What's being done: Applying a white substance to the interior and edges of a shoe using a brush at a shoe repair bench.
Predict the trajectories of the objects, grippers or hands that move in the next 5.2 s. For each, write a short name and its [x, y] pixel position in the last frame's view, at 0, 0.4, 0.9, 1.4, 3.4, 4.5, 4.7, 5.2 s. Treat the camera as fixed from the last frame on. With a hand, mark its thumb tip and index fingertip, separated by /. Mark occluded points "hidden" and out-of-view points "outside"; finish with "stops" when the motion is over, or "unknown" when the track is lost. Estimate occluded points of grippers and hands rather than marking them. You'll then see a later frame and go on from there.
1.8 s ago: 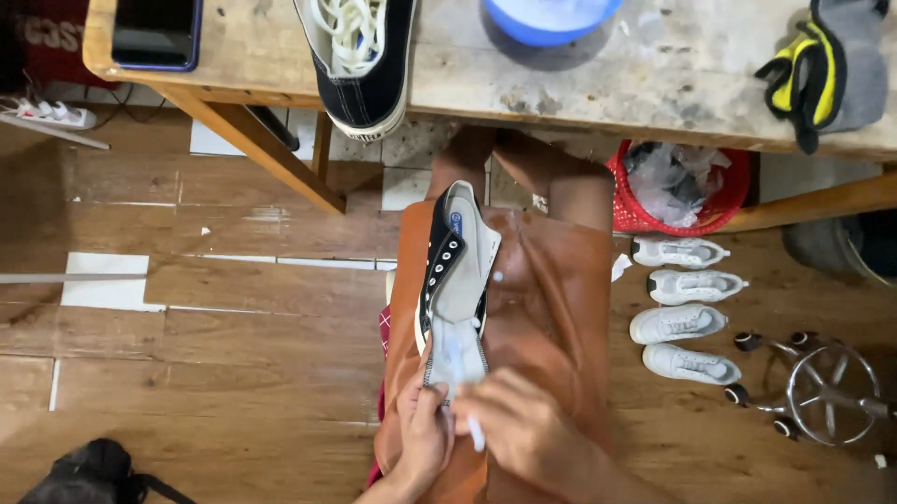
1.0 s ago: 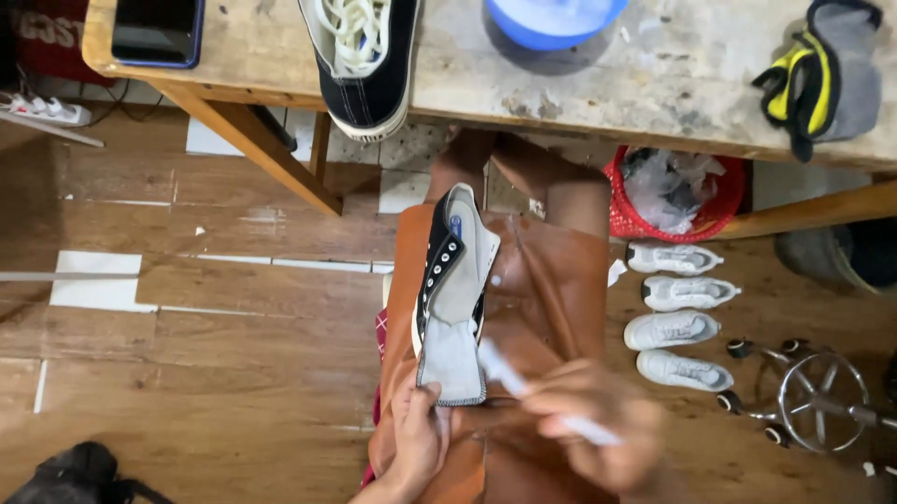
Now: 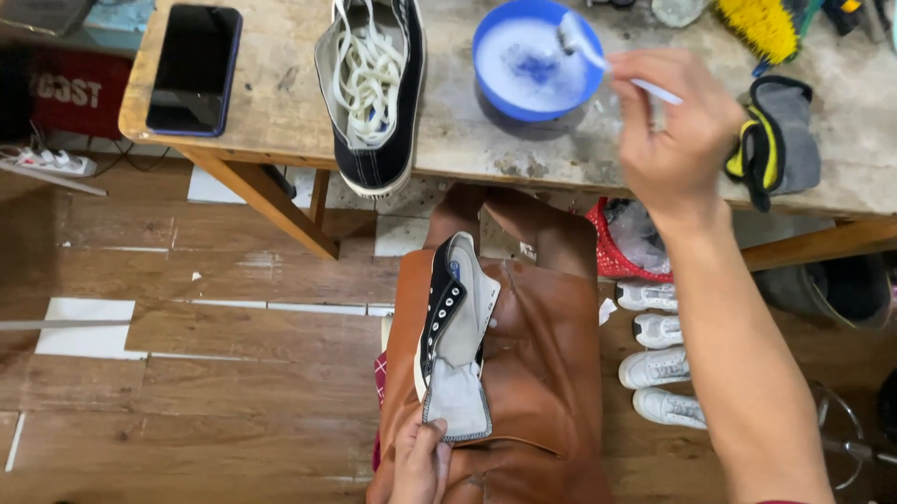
white toothbrush: [617, 67] [493, 446] [484, 458] [481, 459] [475, 455] [464, 427] [459, 468] [468, 486]
left hand: [445, 421]/[454, 400] [445, 426]/[451, 417] [442, 433]/[442, 434] [437, 435]/[432, 438] [434, 436]/[429, 443] [426, 436]/[421, 441] [429, 435]/[431, 417] [433, 439]/[429, 447]
right hand: [621, 76]/[617, 72] [507, 465]/[490, 455] [484, 480]/[477, 478] [481, 496]/[469, 488] [476, 488]/[467, 478] [498, 444]/[520, 450] [464, 437]/[474, 433] outside

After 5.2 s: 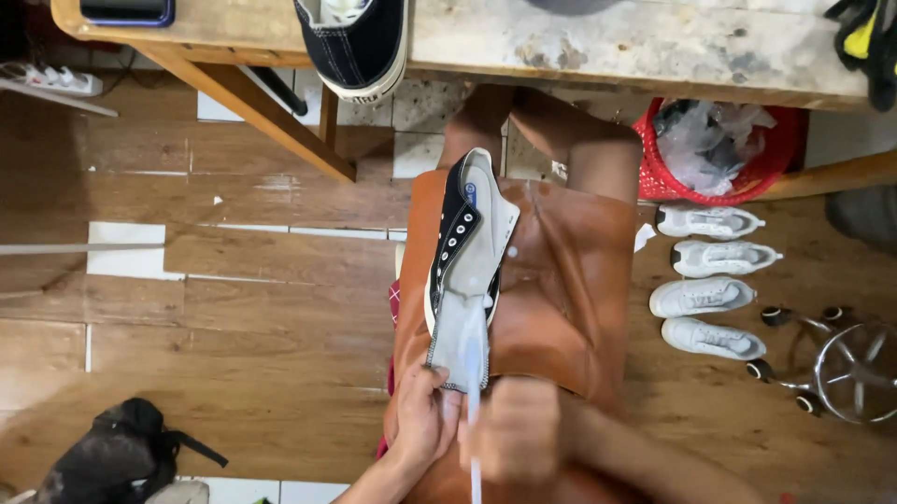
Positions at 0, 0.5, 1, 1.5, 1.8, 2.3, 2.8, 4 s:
white toothbrush: [474, 424] [484, 423] [468, 397] [476, 375] [479, 333] [476, 331] [479, 398] [462, 424]
left hand: [444, 370]/[439, 377] [445, 366]/[439, 371] [438, 367]/[440, 359] [443, 368]/[449, 335] [448, 366]/[462, 352] [454, 372]/[459, 380] [456, 370]/[461, 378] [465, 388]/[462, 360]
right hand: [463, 492]/[464, 484] [479, 465]/[477, 458] [478, 419]/[487, 420] [485, 390]/[478, 391] [477, 381]/[472, 364] [475, 388]/[473, 362] [480, 416]/[480, 424] [469, 488]/[464, 478]

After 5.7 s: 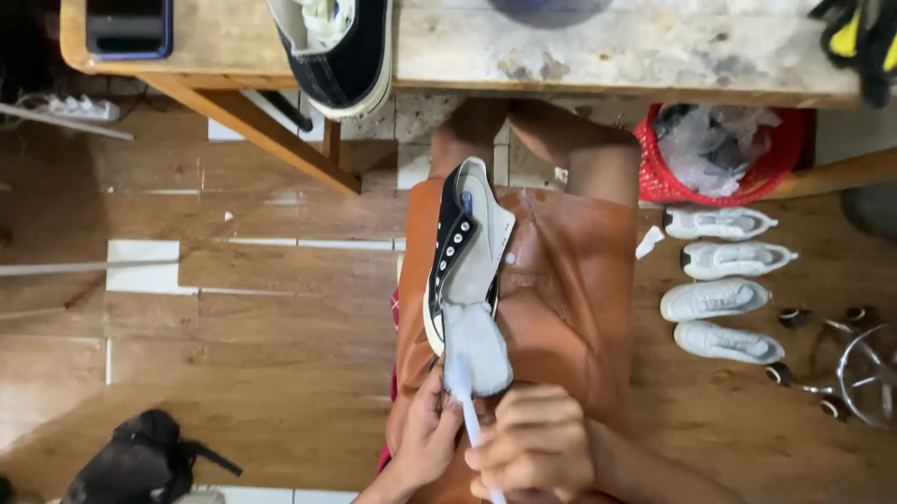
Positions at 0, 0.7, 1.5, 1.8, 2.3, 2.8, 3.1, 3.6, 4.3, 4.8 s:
white toothbrush: [475, 434] [482, 334] [478, 344] [471, 368] [474, 420] [470, 405] [469, 389] [471, 419] [471, 325] [462, 311]
left hand: [461, 399]/[462, 362] [459, 394]/[468, 362] [456, 388]/[460, 349] [451, 387]/[444, 338] [451, 391]/[459, 351] [447, 392]/[457, 350] [453, 388]/[467, 366] [453, 389]/[459, 346] [448, 391]/[461, 356] [447, 395]/[454, 350]
right hand: [480, 377]/[510, 387] [476, 360]/[487, 367] [476, 345]/[485, 345] [476, 354]/[489, 361] [471, 421]/[481, 430] [470, 392]/[480, 398] [464, 391]/[479, 394] [471, 415]/[477, 428] [465, 339]/[477, 335] [458, 303]/[477, 305]

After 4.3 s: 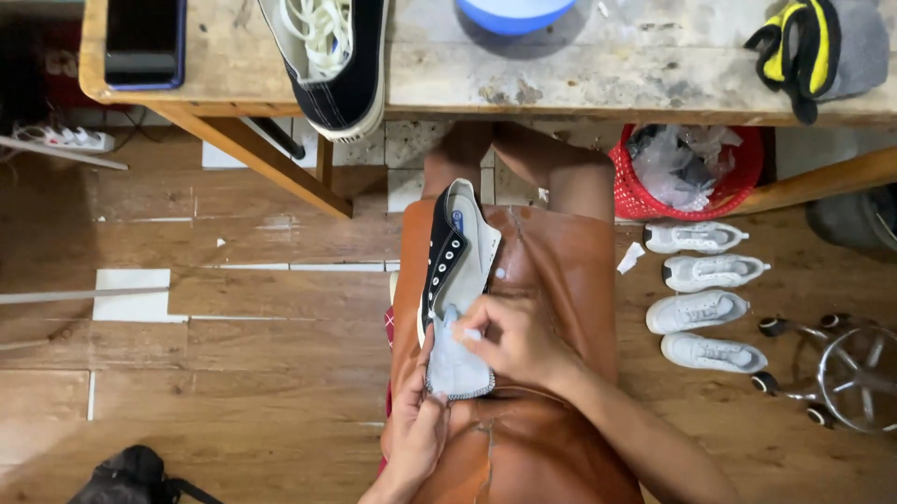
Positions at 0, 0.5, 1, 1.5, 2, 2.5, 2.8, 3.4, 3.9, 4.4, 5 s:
white toothbrush: [462, 326] [454, 315] [466, 293] [474, 294] [464, 317] [466, 313] [476, 362] [529, 333] [542, 347] [550, 327] [493, 492]
left hand: [442, 394]/[454, 360] [441, 398]/[447, 354] [444, 398]/[448, 371] [447, 397]/[442, 406] [446, 398]/[444, 406] [446, 399]/[459, 386] [446, 392]/[457, 361] [442, 395]/[447, 381] [460, 358]/[487, 330] [466, 360]/[484, 332] [459, 358]/[465, 309]
right hand: [457, 340]/[468, 336] [450, 307]/[467, 309] [462, 288]/[483, 295] [476, 282]/[493, 290] [465, 316]/[468, 319] [469, 313]/[474, 319] [478, 358]/[475, 362] [541, 340]/[541, 336] [558, 335]/[576, 334] [563, 313]/[581, 309] outside

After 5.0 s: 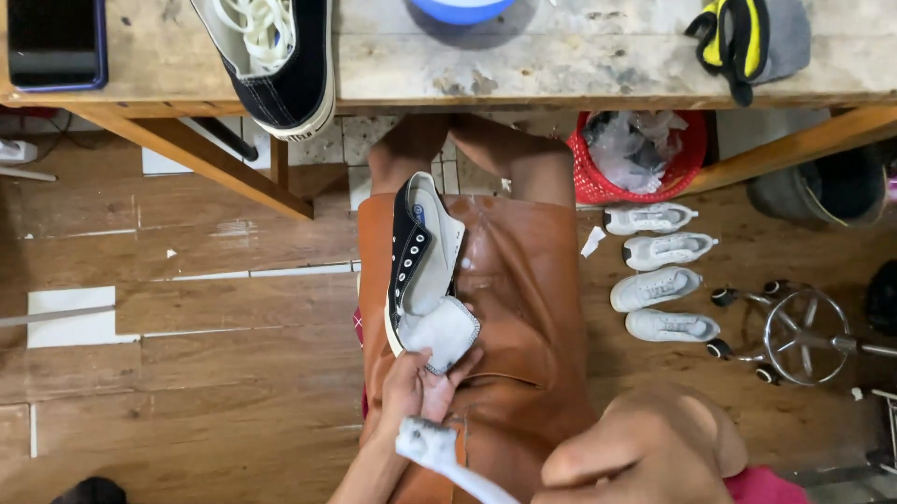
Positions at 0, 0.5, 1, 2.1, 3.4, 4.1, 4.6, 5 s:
white toothbrush: [474, 484] [479, 488] hidden hidden [500, 318] [526, 281] [524, 282] [498, 317]
left hand: [432, 355]/[435, 305] [437, 353]/[442, 318] [441, 352]/[455, 320] [432, 334]/[454, 297] [456, 343]/[466, 298] stops

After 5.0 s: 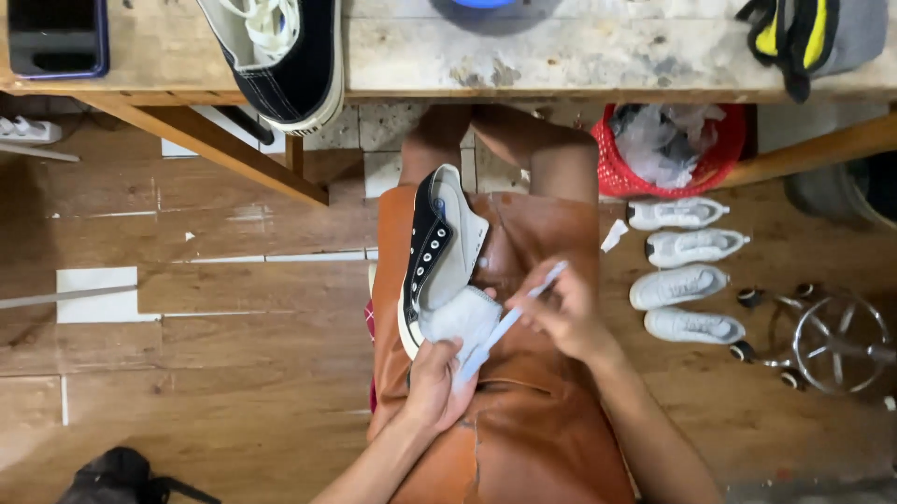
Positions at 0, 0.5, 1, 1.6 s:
white toothbrush: [512, 318] [538, 280] [543, 265] [514, 284]
left hand: [465, 343]/[477, 292] [466, 343]/[479, 294] [438, 324]/[476, 296] [437, 324]/[473, 300]
right hand: [526, 287]/[546, 279] [541, 268]/[561, 260] [532, 265]/[554, 257] [519, 266]/[541, 259]

